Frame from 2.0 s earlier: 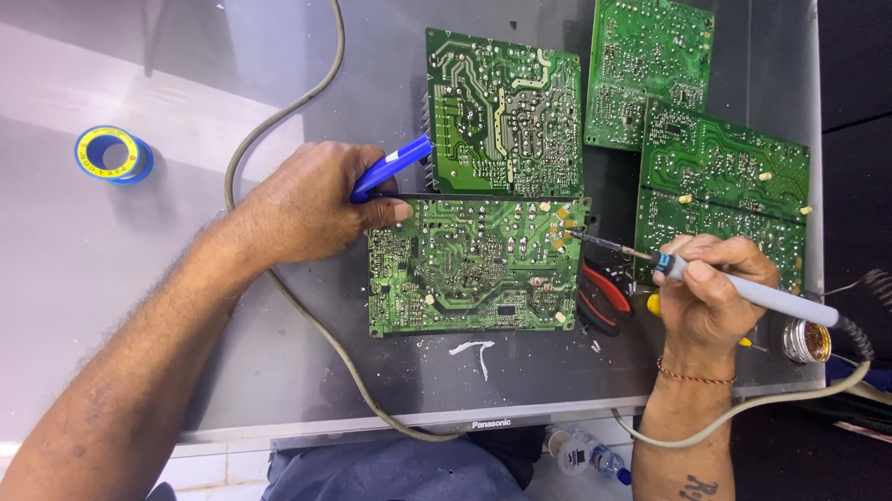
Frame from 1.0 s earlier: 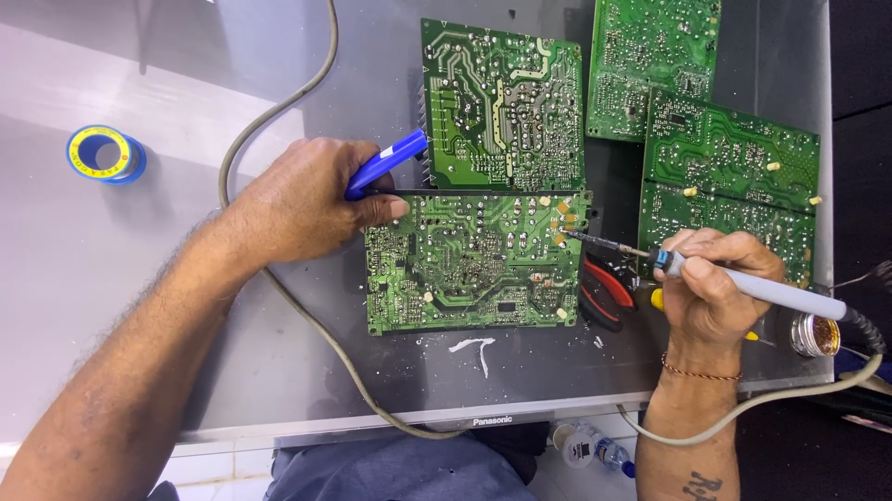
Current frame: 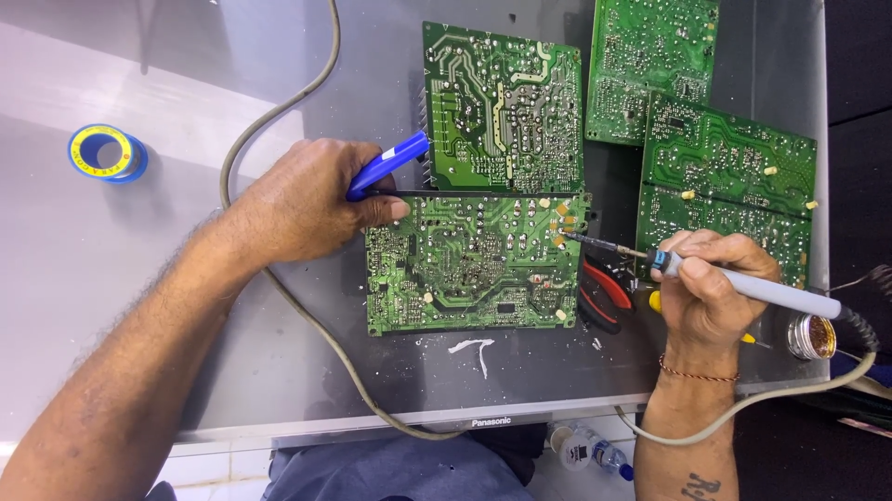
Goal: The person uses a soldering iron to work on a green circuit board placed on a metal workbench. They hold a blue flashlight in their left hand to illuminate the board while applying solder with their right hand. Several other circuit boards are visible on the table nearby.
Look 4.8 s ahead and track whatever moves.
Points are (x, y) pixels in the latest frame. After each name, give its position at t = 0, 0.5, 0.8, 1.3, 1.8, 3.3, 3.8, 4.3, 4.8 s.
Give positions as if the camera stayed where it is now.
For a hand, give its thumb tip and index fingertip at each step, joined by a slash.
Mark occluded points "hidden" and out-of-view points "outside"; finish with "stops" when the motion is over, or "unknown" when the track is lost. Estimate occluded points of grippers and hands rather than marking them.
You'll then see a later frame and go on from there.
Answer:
grey soldering iron: (721, 278) (720, 280) (719, 279) (719, 278) (719, 278) (716, 296) stops

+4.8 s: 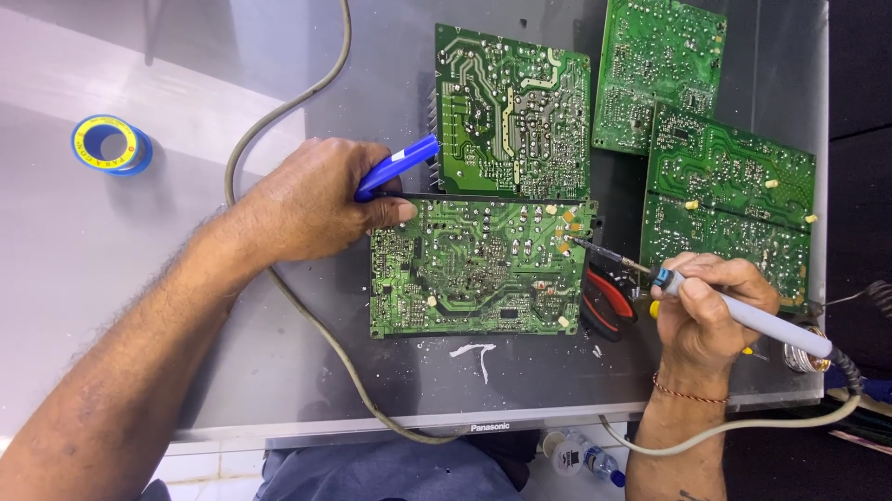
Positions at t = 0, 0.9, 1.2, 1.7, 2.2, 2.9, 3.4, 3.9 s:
grey soldering iron: (719, 303) (721, 304) (720, 315) (703, 330) (696, 325) (683, 349) (669, 348) (672, 348)
blue pen-shaped flashlight: (399, 164) (399, 164) (399, 168) (398, 167) (394, 153) (374, 168) (374, 172) (374, 177)
left hand: (411, 215)/(369, 208) (412, 216)/(366, 209) (409, 220)/(367, 213) (409, 218)/(372, 213) (408, 207)/(376, 208) (394, 224)/(382, 217) (392, 228)/(382, 218) (390, 232)/(380, 220)
right hand: (686, 286)/(691, 278) (686, 287)/(691, 277) (684, 293)/(691, 285) (673, 301)/(676, 296) (667, 294)/(671, 287) (656, 310)/(666, 304) (646, 308)/(654, 306) (646, 308)/(653, 307)

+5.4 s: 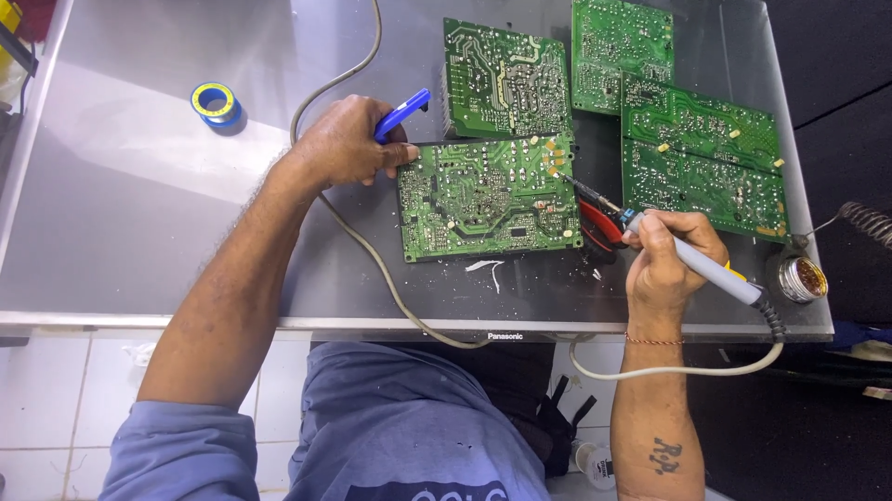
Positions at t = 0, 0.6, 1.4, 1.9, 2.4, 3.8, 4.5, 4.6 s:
grey soldering iron: (676, 246) (691, 251) (672, 239) (671, 213) (666, 222) (610, 244) (591, 253) (590, 251)
right hand: (644, 218)/(650, 219) (664, 226)/(669, 226) (647, 221)/(646, 218) (638, 190)/(639, 197) (635, 202)/(634, 195) (581, 223)/(584, 215) (560, 229)/(567, 221) (562, 228)/(568, 223)

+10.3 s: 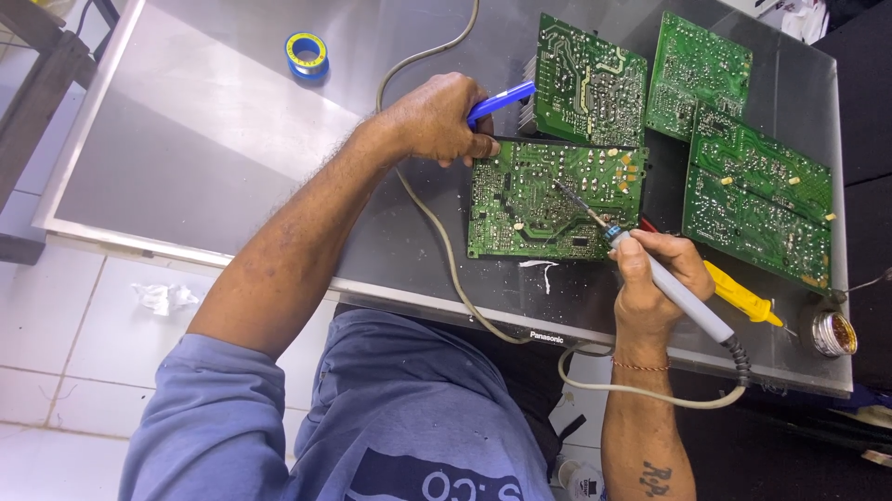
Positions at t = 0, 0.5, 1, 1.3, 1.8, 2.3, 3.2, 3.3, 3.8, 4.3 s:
grey soldering iron: (655, 270) (664, 272) (658, 271) (660, 271) (660, 270) (659, 271) (664, 268) (669, 268) (708, 214) (698, 220)
right hand: (630, 242)/(635, 236) (638, 245)/(643, 240) (631, 241)/(635, 235) (630, 241)/(634, 237) (632, 241)/(635, 237) (632, 242)/(634, 238) (638, 237)/(643, 235) (643, 238)/(647, 236) (677, 192)/(676, 195) (668, 198)/(665, 201)

